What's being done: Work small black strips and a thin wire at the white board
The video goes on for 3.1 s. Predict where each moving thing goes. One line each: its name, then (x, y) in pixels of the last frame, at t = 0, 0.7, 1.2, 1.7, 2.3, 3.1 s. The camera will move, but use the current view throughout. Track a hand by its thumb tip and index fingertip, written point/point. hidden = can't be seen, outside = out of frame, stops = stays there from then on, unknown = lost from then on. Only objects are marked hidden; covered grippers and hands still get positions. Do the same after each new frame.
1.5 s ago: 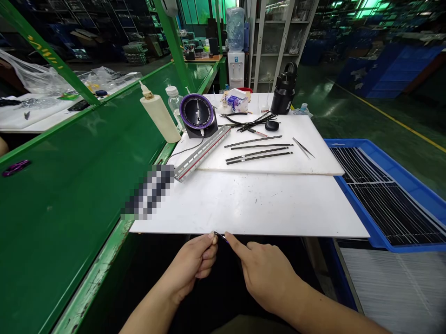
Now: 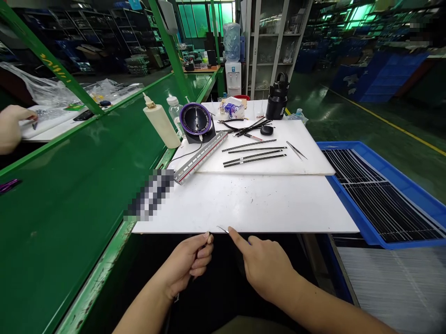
thin black strip: (208, 238) (194, 274) stops
blue-handled craft knife: (227, 232) (220, 233) (217, 232) stops
right hand: (249, 254)/(229, 229) (240, 251)/(221, 230) stops

